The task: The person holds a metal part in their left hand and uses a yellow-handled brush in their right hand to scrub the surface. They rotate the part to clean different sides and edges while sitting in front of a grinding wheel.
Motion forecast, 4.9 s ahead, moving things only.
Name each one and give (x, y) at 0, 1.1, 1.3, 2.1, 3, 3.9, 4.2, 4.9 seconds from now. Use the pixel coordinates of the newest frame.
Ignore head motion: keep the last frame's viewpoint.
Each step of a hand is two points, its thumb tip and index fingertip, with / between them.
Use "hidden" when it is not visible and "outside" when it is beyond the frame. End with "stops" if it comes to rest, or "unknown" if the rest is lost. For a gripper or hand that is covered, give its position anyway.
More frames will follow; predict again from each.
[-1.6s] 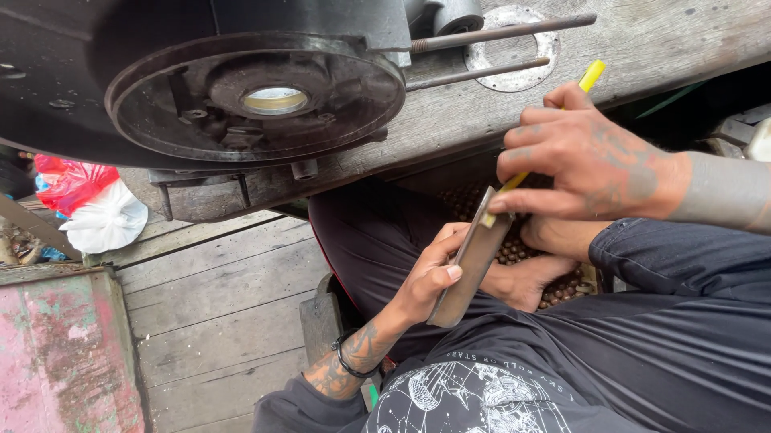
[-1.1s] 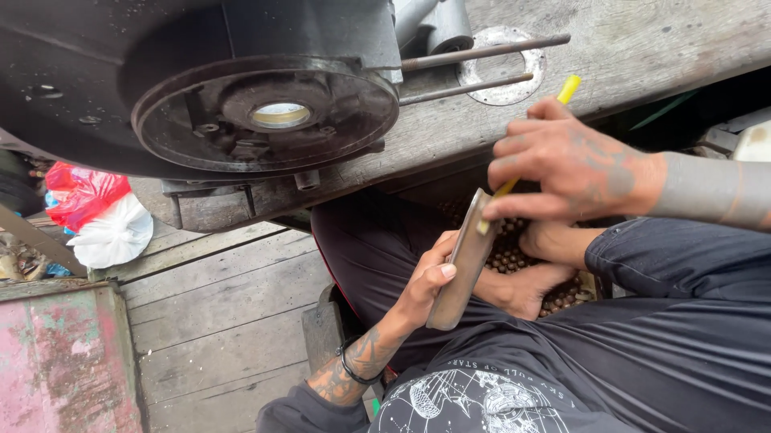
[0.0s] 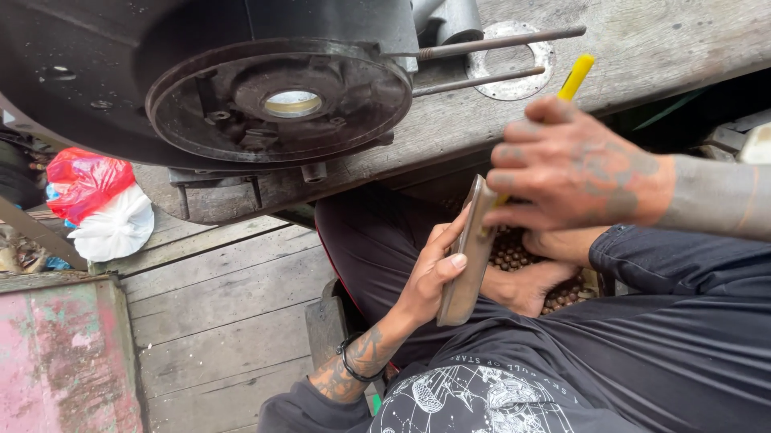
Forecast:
metal cover with holes: (470, 253) (467, 251) (467, 259) (474, 271) (477, 253) (471, 255) (468, 275) (469, 262)
yellow-handled brush: (537, 144) (550, 130) (522, 172) (520, 161) (533, 135) (538, 136) (512, 185) (528, 162)
left hand: (459, 262)/(474, 208) (457, 258)/(470, 206) (460, 262)/(474, 211) (470, 268)/(484, 217) (465, 265)/(479, 215) (458, 246)/(473, 207) stops
right hand: (489, 216)/(514, 187) (498, 198)/(529, 171) (492, 241)/(499, 212) (491, 232)/(499, 203) (501, 201)/(508, 173) (499, 195)/(505, 172) (483, 241)/(489, 225) (492, 214)/(495, 196)

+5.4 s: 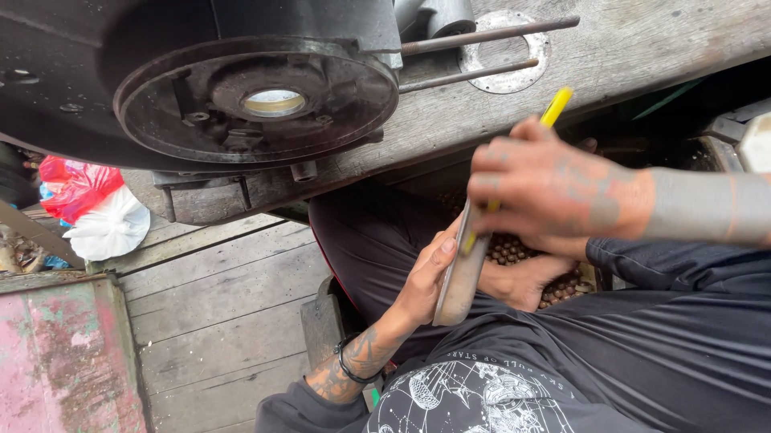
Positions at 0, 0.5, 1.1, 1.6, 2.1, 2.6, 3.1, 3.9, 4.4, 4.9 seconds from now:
metal cover with holes: (464, 265) (461, 278) (457, 279) (457, 279) (467, 274) (468, 259) (454, 265) (425, 242) (429, 241) (443, 252)
yellow-handled brush: (516, 170) (509, 193) (493, 232) (497, 212) (507, 181) (488, 189) (481, 202) (520, 173) (515, 184) (477, 194)
left hand: (451, 242)/(474, 210) (458, 240)/(488, 211) (455, 242)/(480, 218) (458, 240)/(487, 216) (458, 252)/(474, 212) (446, 279)/(483, 222) (419, 284)/(481, 210) (382, 230)/(452, 193) (394, 227)/(458, 204) (410, 259)/(470, 213)
right hand: (483, 223)/(488, 209) (482, 246)/(477, 225) (478, 287)/(470, 262) (477, 265)/(471, 238) (489, 235)/(492, 206) (498, 183)/(511, 190) (491, 199)/(504, 204) (488, 222)/(500, 198) (477, 216)/(502, 205) (481, 195)/(501, 205)

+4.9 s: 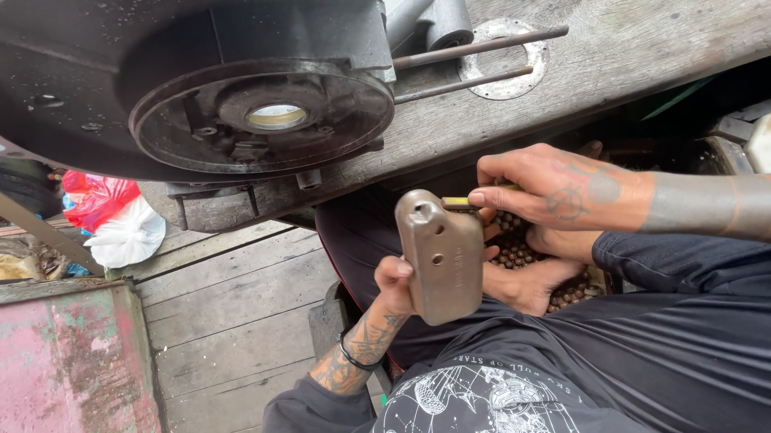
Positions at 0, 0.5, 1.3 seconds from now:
metal cover with holes: (442, 257) (438, 261) (448, 290)
yellow-handled brush: (472, 200) (472, 209) (504, 192)
left hand: (410, 265)/(468, 218) (402, 275)/(449, 221) (408, 243)/(487, 243)
right hand: (476, 201)/(497, 210) (479, 211)/(506, 208) (480, 227)/(495, 213)

